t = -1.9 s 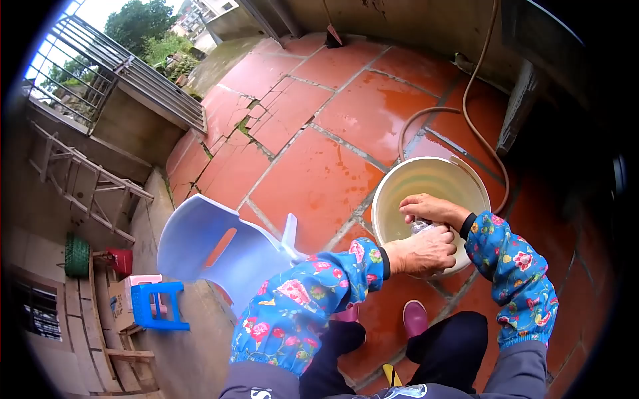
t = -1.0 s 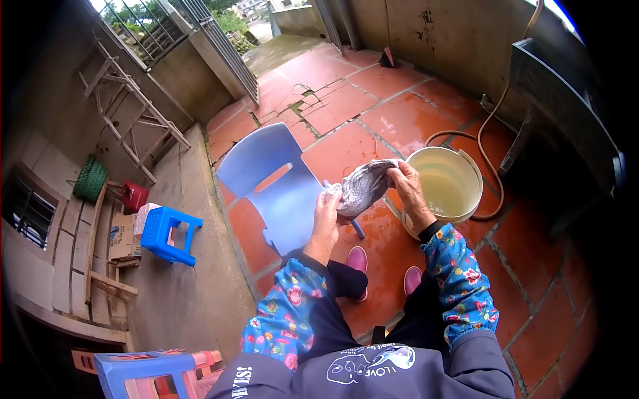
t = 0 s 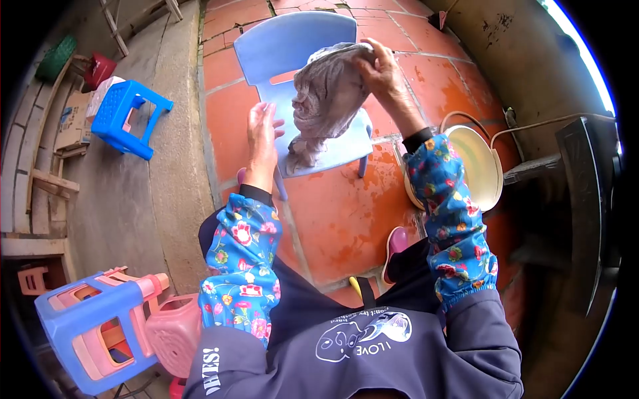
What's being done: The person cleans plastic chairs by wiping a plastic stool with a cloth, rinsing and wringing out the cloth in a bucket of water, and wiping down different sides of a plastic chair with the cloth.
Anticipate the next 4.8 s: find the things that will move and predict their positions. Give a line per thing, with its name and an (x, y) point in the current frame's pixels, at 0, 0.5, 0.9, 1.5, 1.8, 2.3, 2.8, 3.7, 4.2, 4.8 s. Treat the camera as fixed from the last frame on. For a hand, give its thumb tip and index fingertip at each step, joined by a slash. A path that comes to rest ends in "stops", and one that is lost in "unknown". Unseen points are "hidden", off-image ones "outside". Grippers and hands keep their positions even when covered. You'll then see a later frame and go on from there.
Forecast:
grey cloth: (324, 98) (306, 121) (306, 121) (346, 165) (365, 143) (337, 155) (317, 175) (336, 196) (383, 167) (377, 172)
light blue plastic chair: (300, 95) (304, 95) (331, 143) (337, 152) (339, 149) (345, 142) stops
left hand: (273, 106)/(268, 104) (294, 159)/(261, 154) (346, 227)/(310, 225) (299, 139)/(294, 135) (303, 135)/(295, 132) (302, 138)/(290, 125) (301, 133)/(294, 124) (303, 137)/(289, 123) (300, 134)/(295, 130) (287, 125)/(287, 114)
right hand: (358, 59)/(363, 41) (348, 142)/(365, 121) (392, 184)/(398, 163) (332, 186)/(339, 162) (349, 157)/(362, 139) (339, 173)/(334, 156) (317, 199)/(315, 184) (349, 220)/(341, 201) (372, 194)/(376, 173) (377, 147)/(381, 134)

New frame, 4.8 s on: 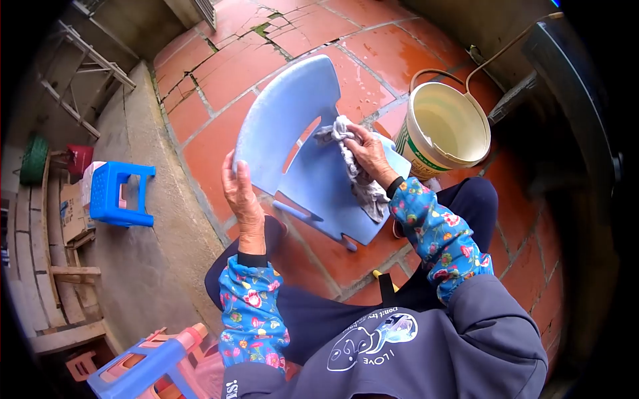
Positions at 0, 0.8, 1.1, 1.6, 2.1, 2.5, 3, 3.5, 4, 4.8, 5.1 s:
grey cloth: (357, 165) (327, 65) (245, 141) (335, 96) (266, 86) (332, 116) (316, 71) (300, 135) (307, 170) (304, 165) (320, 126)
light blue plastic chair: (313, 152) (312, 154) (322, 144) (310, 157) (329, 142) (311, 158) (313, 164) (319, 154) (321, 150) (328, 141) (323, 146)
left hand: (241, 161)/(242, 149) (243, 161)/(251, 149) (216, 168)/(239, 145) (264, 166)/(255, 149) (258, 162)/(259, 149) (261, 165)/(255, 151) (261, 161)/(258, 147) (235, 163)/(259, 146) (224, 165)/(260, 144) (249, 164)/(256, 148) (275, 167)/(268, 151)
right hand: (345, 142)/(344, 127) (316, 67)/(319, 53) (251, 184)/(244, 164) (317, 110)/(334, 98) (270, 129)/(274, 102) (321, 114)/(335, 109) (311, 85)/(327, 63) (285, 163)/(290, 143) (293, 207)/(297, 180) (287, 201)/(291, 178) (305, 121)/(322, 107)

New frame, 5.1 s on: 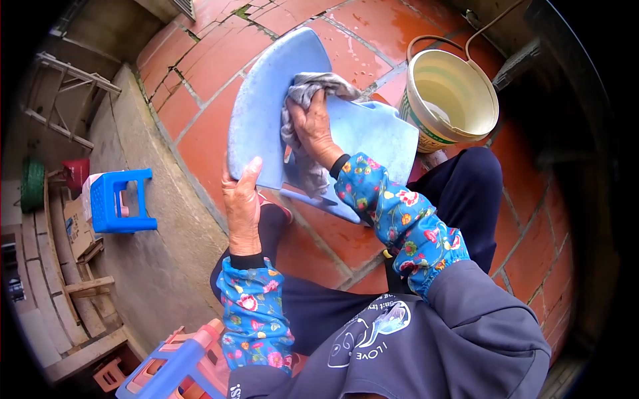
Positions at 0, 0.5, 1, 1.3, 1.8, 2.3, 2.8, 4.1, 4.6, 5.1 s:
grey cloth: (308, 105) (295, 151) (317, 106) (273, 128) (289, 35) (324, 101) (317, 112) (322, 168) (314, 152) (350, 128)
light blue plastic chair: (310, 128) (318, 121) (302, 145) (311, 124) (305, 132) (303, 137) (298, 135) (301, 138) (304, 138) (284, 141)
left hand: (258, 159)/(249, 141) (255, 158)/(241, 139) (253, 158)/(244, 141) (202, 163)/(238, 135) (245, 158)/(239, 139) (242, 157)/(234, 139) (241, 155)/(234, 140) (245, 157)/(235, 140) (247, 154)/(240, 142) (214, 158)/(207, 150)
right hand: (289, 101)/(307, 83) (277, 165)/(289, 149) (315, 77)/(329, 80) (256, 169)/(261, 144) (267, 41)/(274, 25) (308, 124)/(316, 107) (304, 132)/(309, 118) (342, 200)/(340, 183) (324, 183)/(322, 170) (350, 135)/(351, 118)

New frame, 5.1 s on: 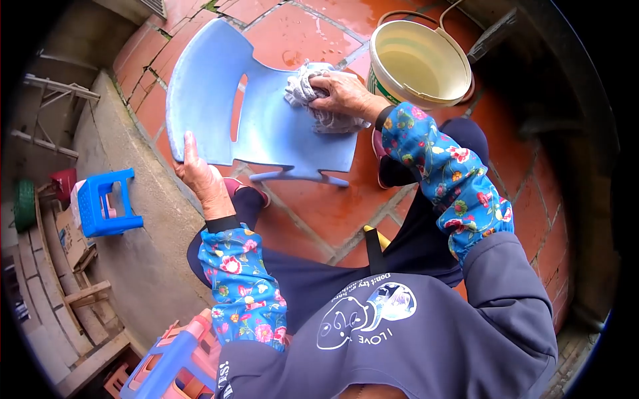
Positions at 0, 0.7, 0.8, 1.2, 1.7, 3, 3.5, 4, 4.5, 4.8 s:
grey cloth: (315, 95) (302, 109) (302, 111) (288, 71) (265, 97) (320, 56) (341, 102) (325, 60) (321, 91) (313, 95)
left hand: (189, 132)/(184, 127) (315, 141)/(286, 120) (314, 143)/(286, 121) (315, 140)/(282, 124) (318, 140)/(285, 126) (326, 156)/(287, 125) (323, 156)/(286, 124) (326, 153)/(287, 123) (321, 138)/(286, 119) (313, 135)/(288, 119)
right hand: (315, 101)/(315, 86) (309, 131)/(297, 114) (310, 135)/(298, 117) (288, 88)/(282, 75) (272, 113)/(261, 98) (319, 63)/(331, 48) (329, 128)/(351, 105) (319, 63)/(333, 47) (316, 124)/(320, 98) (314, 130)/(311, 106)

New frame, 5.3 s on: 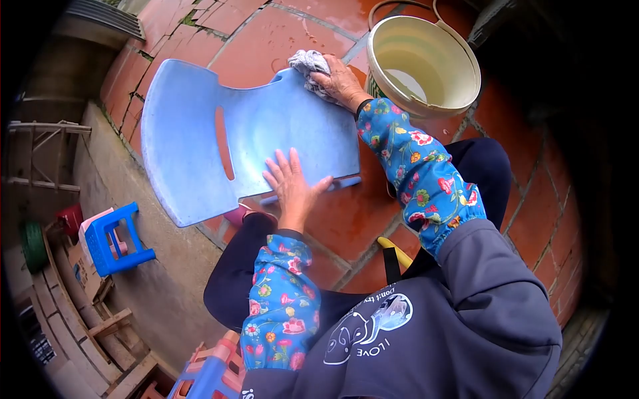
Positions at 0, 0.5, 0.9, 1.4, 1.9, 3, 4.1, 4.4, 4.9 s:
grey cloth: (313, 72) (353, 153) (336, 153) (263, 113) (279, 128) (146, 173) (110, 125) (153, 137) (153, 158)
light blue plastic chair: (243, 140) (243, 139) (238, 138) (237, 141) (210, 164) (229, 150) (240, 137) (234, 131) (234, 137)
left hand: (328, 179)/(290, 149) (327, 176)/(289, 147) (322, 167)/(286, 149) (324, 171)/(289, 150) (276, 171)/(258, 145) (173, 164)/(124, 174) (177, 168)/(143, 164) (173, 171)/(141, 156) (169, 171)/(125, 175)
right hand: (313, 77)/(321, 59) (343, 162)/(362, 147) (338, 166)/(338, 136) (272, 132)/(272, 120) (286, 125)/(284, 119) (151, 173)/(136, 148) (72, 99)/(70, 87) (136, 148)/(124, 123) (151, 176)/(143, 163)

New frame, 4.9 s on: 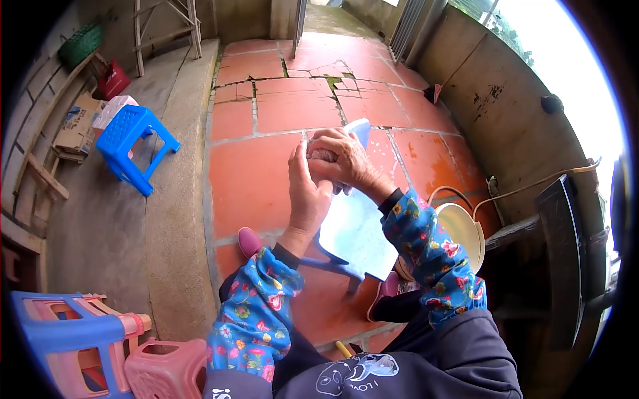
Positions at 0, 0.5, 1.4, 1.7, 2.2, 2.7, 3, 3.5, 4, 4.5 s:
grey cloth: (327, 160) (347, 127) (362, 180) (411, 169) (392, 173) (391, 160) (319, 177) (360, 114) (328, 172) (316, 220)
light blue plastic chair: (344, 199) (347, 186) (360, 190) (348, 200) (348, 200) (348, 200) (344, 192) (343, 189) (347, 212) (347, 198)
left hand: (322, 177)/(301, 141) (322, 173)/(308, 154) (354, 178)/(333, 142) (407, 200)/(375, 145) (393, 175)/(371, 146) (356, 187)/(330, 123) (324, 224)/(330, 192) (327, 218)/(322, 199) (311, 206)/(322, 184) (304, 178)/(313, 176)
right hand: (313, 166)/(312, 151) (341, 116)/(346, 106) (366, 183)/(367, 169) (422, 175)/(428, 144) (403, 212)/(400, 146) (385, 178)/(397, 137) (324, 216)/(329, 168) (346, 110)/(362, 99) (322, 197)/(341, 159) (313, 240)/(311, 228)

